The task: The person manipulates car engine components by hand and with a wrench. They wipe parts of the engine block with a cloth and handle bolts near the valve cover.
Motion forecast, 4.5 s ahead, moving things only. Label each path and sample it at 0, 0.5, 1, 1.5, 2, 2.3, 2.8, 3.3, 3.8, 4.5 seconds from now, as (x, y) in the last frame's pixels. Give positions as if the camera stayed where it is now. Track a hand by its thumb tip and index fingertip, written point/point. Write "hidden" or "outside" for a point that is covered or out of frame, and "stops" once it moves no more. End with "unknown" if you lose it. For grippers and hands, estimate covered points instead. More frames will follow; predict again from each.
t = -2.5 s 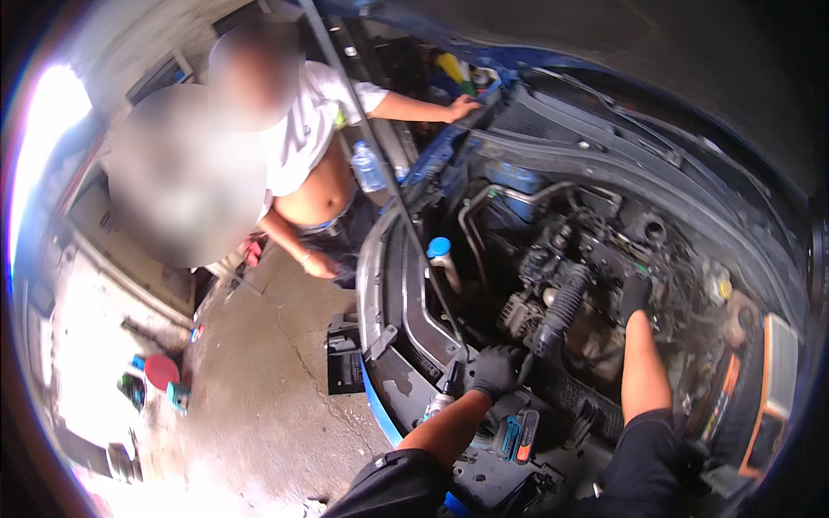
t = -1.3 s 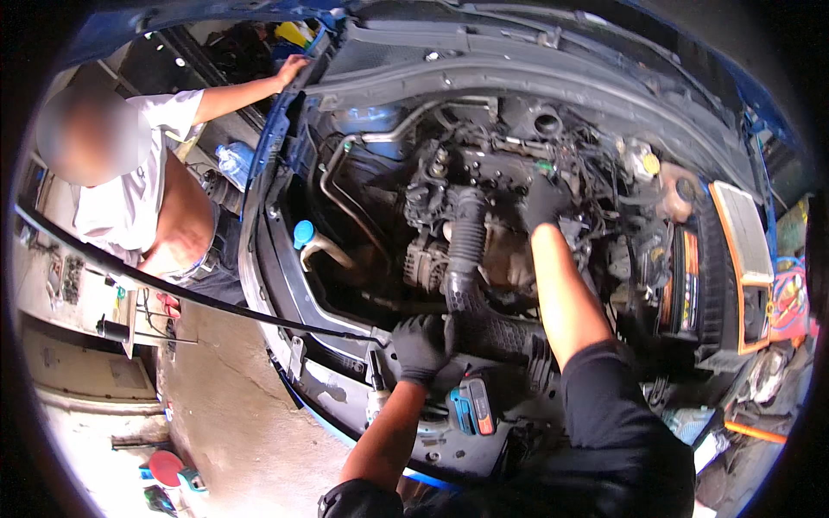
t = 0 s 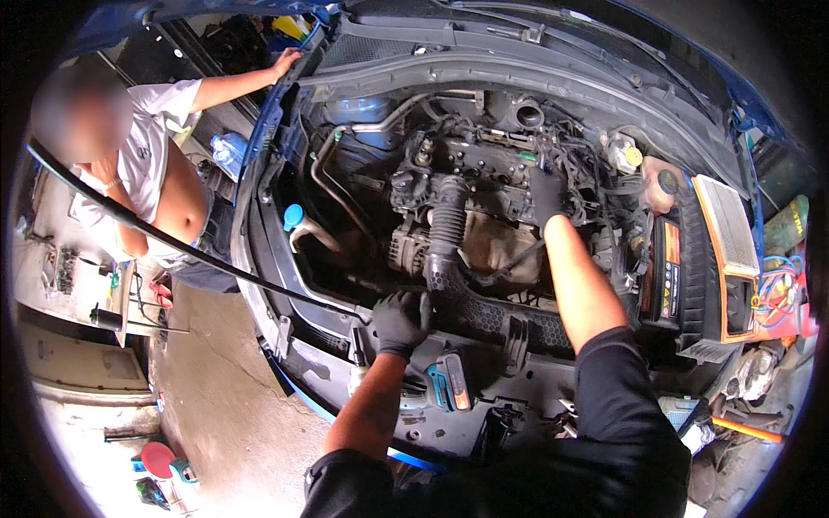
ratchet wrench with long socket extension: (541, 158) (562, 121) (703, 194) (618, 497) (552, 452) (593, 413) (616, 370) (612, 373) stops
left hand: (425, 298)/(418, 298) (427, 299)/(422, 297) (429, 291)/(418, 295) (496, 463)/(509, 440) (469, 481)/(467, 467) (503, 432)/(500, 424) (542, 345)/(545, 341) (444, 447)/(460, 435) (459, 455)/(470, 445) (428, 450)/(443, 442)
right hand: (532, 168)/(533, 167) (567, 143)/(567, 145) (698, 324)/(702, 284) outside (556, 489)/(559, 487) (599, 455)/(606, 444) (620, 417)/(625, 412) (607, 427)/(622, 412) (568, 422)/(576, 410) (583, 423)/(585, 415)

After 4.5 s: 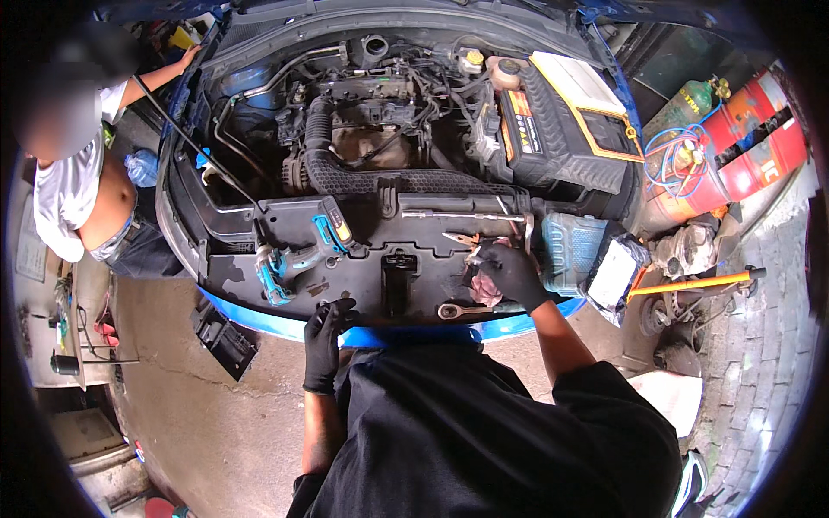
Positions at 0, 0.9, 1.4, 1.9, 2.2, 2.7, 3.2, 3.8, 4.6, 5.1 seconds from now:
stained pink and white cloth: (487, 284) (506, 254) (467, 272) (315, 340) (238, 359) (212, 305) (219, 196) (301, 86) (318, 106) (316, 90)
left hand: (333, 306)/(349, 302) (354, 304)/(368, 300) (378, 305)/(390, 302) (325, 366)/(290, 318) (250, 378)/(217, 332) (223, 328)/(196, 272) (189, 177)/(185, 162) (207, 139)/(203, 141) (205, 144)/(202, 142) (206, 147)/(204, 143)
right hand: (486, 262)/(485, 254) (531, 258)/(542, 252) (508, 239)/(500, 229) (325, 315)/(314, 301) (248, 364)/(241, 352) (222, 320)/(222, 309) (218, 209)/(225, 192) (301, 96)/(308, 91) (313, 107)/(322, 106) (313, 91)/(318, 93)

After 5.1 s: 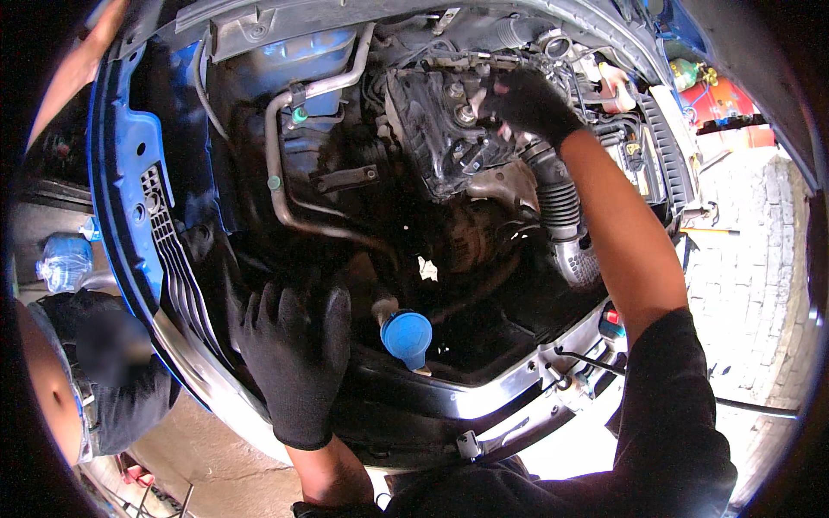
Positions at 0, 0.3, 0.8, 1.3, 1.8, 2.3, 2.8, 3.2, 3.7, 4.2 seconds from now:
stained pink and white cloth: (487, 101) (415, 124) (452, 105) (483, 91) (467, 76) (447, 58) (446, 95) (439, 90) (434, 99) (472, 103)
left hand: (336, 298)/(303, 283) (337, 302)/(303, 292) (341, 305)/(303, 297) (346, 306)/(312, 293) (333, 304)/(300, 289) (330, 300)/(299, 286) (337, 303)/(303, 280) (346, 314)/(309, 294) (351, 335)/(317, 303) (361, 340)/(318, 309)
right hand: (475, 99)/(477, 102) (422, 103)/(426, 101) (437, 85)/(437, 81) (474, 78)/(478, 77) (443, 107)/(445, 105) (449, 56)/(441, 53) (439, 88)/(445, 84) (448, 83)/(448, 83) (437, 76)/(438, 76) (467, 98)/(460, 95)

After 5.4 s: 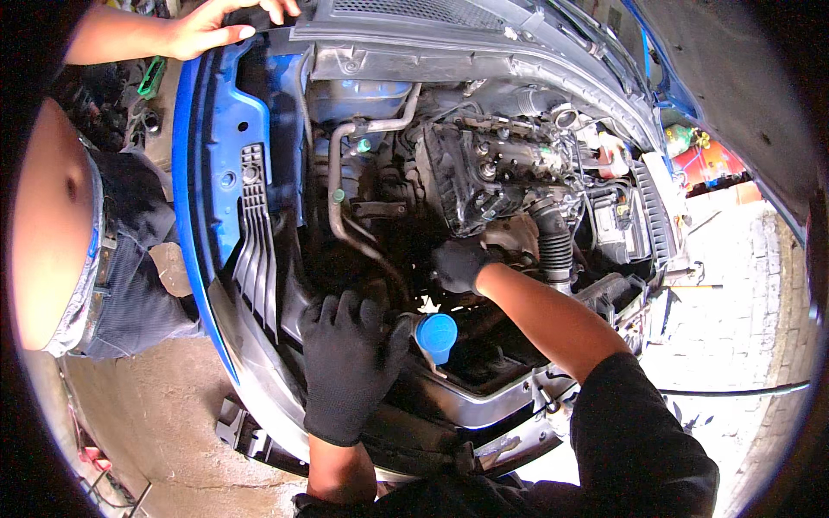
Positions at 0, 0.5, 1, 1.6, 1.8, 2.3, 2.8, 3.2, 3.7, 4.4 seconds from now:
stained pink and white cloth: hidden (445, 186) (422, 159) (446, 149) (452, 146) (444, 225) (458, 226) (456, 235) (483, 226) (464, 256)
left hand: (408, 327)/(373, 305) (403, 324)/(376, 301) (408, 319)/(380, 301) (407, 318)/(384, 292) (405, 327)/(381, 302) (403, 331)/(378, 306) (400, 333)/(374, 308) (399, 339)/(373, 315) (402, 340)/(380, 310) (398, 336)/(374, 308)
right hand: (442, 268)/(447, 264) (440, 212)/(447, 207) (434, 182)/(424, 170) (436, 224)/(431, 211) (441, 174)/(448, 157) (431, 242)/(431, 218) (436, 227)/(446, 215) (460, 258)/(447, 231) (473, 223)/(485, 215) (500, 276)/(475, 238)

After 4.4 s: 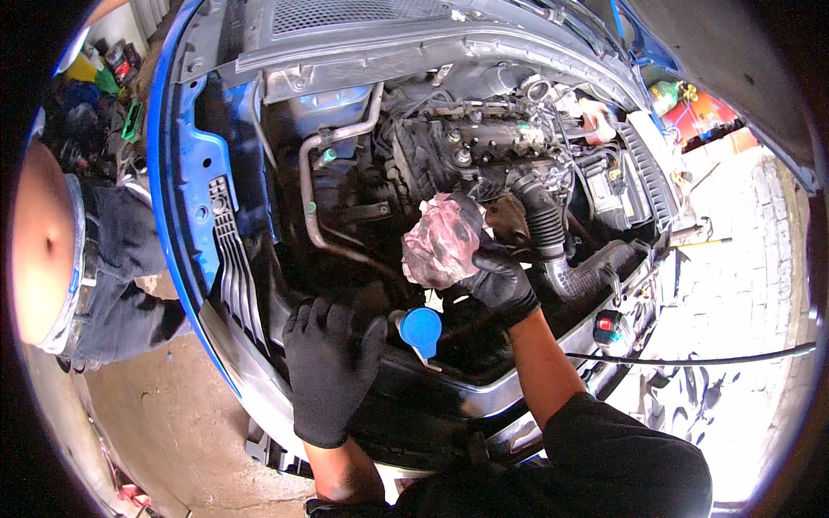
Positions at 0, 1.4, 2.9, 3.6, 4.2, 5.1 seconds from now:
stained pink and white cloth: (443, 241) (501, 208) (468, 221) (472, 218) (467, 191) (444, 200)
right hand: (481, 256)/(453, 222) (483, 212)/(483, 208) (447, 228)/(485, 212) (453, 226)/(479, 214) (454, 209)/(475, 186) (442, 241)/(439, 220)

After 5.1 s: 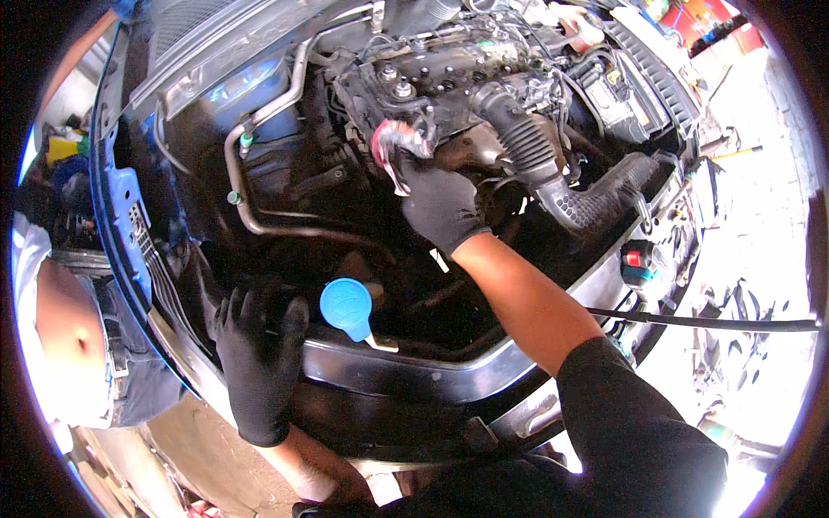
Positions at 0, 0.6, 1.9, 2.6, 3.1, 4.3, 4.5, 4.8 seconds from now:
stained pink and white cloth: (399, 145) (423, 176) (417, 166) (438, 155) (450, 174) (377, 107) (379, 109) (400, 174)
left hand: (300, 308)/(285, 293) (307, 311)/(279, 282) (308, 312)/(283, 288) (307, 313)/(282, 283) (309, 313)/(282, 283) (320, 315)/(288, 291) stops
right hand: (409, 192)/(401, 169) (429, 208)/(422, 173) (421, 205)/(420, 173) (428, 177)/(432, 175) (429, 182)/(425, 181) (373, 143)/(375, 129) (380, 155)/(384, 137) (386, 164)/(388, 155)

